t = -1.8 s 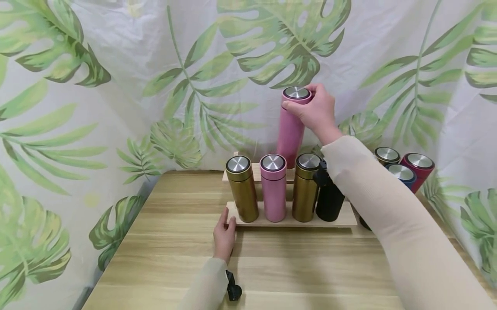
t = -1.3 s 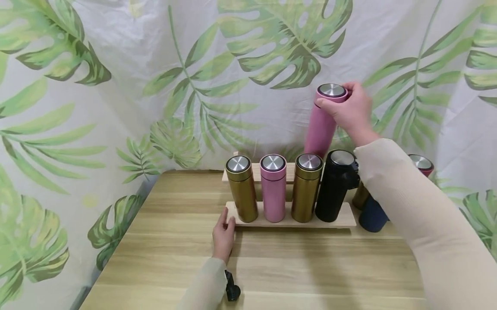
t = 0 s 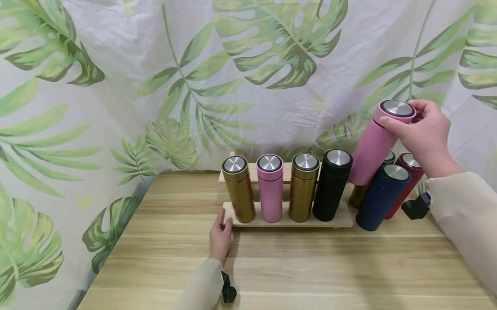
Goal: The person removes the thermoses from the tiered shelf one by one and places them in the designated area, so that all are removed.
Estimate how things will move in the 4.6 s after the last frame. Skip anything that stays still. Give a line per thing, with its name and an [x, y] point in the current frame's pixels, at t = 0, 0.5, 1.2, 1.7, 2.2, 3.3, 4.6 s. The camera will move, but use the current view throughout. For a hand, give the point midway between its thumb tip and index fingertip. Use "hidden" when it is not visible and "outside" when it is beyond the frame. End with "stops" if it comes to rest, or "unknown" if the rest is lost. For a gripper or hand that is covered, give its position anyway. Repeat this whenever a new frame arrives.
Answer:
pink thermos: [377, 143] [382, 163] [404, 198] [411, 207] stops
left hand: [219, 211] [218, 211] [218, 210] [219, 211] [219, 211] [219, 210] [210, 160]
right hand: [382, 113] [393, 133] [412, 172] [420, 185] [415, 186] [434, 167] [360, 205]

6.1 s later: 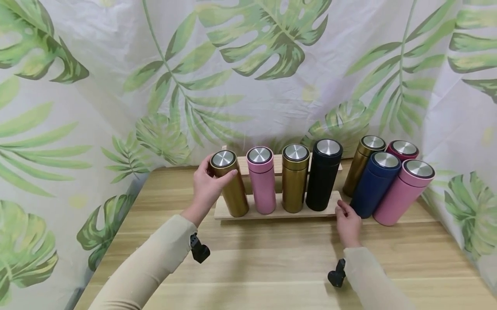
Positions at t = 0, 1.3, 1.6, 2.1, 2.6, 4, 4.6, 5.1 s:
gold thermos: [231, 184] [191, 170] [189, 172] [199, 173] [206, 171] [205, 163] stops
left hand: [219, 163] [178, 150] [174, 153] [182, 154] [190, 154] [218, 137] [247, 158] [254, 162]

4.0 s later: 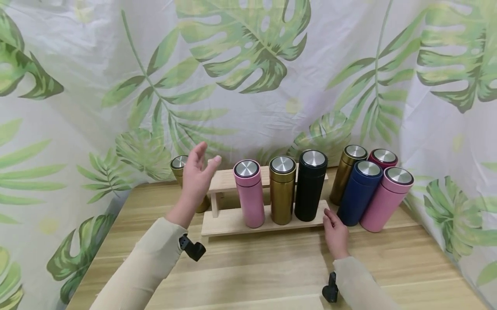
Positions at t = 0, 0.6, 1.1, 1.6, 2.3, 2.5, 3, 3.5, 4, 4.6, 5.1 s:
pink thermos: [251, 195] [251, 195] [251, 195] [250, 197] [223, 204] [210, 206] [176, 209] [173, 206] [178, 204] [183, 204] [184, 201]
left hand: [204, 150] [234, 170] [242, 174] [241, 179] [211, 187] [196, 189] [161, 191] [157, 191] [162, 190] [171, 187] [172, 182]

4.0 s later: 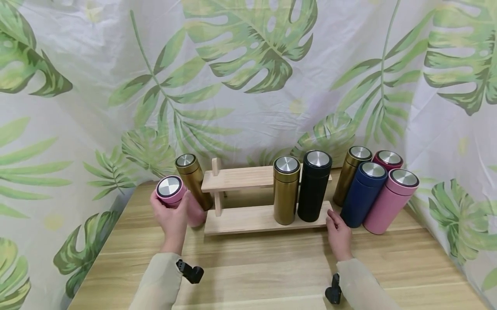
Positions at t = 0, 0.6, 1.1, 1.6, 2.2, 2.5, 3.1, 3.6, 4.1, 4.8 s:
gold thermos: [286, 192] [286, 192] [286, 192] [286, 192] [286, 192] [286, 192] [286, 192] [286, 192] [285, 192] [269, 198]
left hand: [167, 188] [175, 186] [176, 180] [171, 176] [199, 166] [227, 164] [270, 165] [281, 170] [279, 175] [260, 184]

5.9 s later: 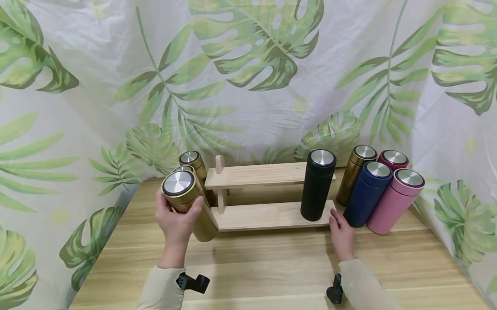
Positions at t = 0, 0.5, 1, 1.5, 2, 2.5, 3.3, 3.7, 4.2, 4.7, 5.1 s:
gold thermos: [192, 206] [166, 207] [166, 206] [169, 202] [170, 203] [171, 202] [171, 199] stops
left hand: [179, 190] [153, 190] [151, 189] [154, 189] [155, 188] [157, 187] [154, 180] [140, 161] [201, 157] [264, 172] [289, 170]

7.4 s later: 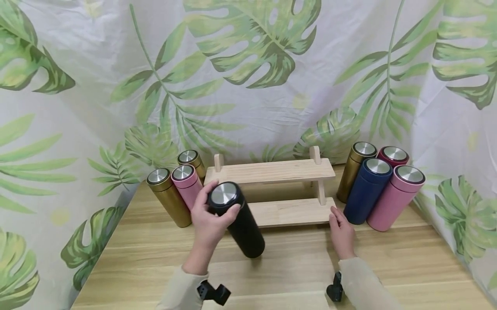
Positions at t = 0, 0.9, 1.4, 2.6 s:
black thermos: [238, 221] [164, 218] [171, 216] [179, 213]
left hand: [220, 193] [139, 199] [147, 196] [162, 189]

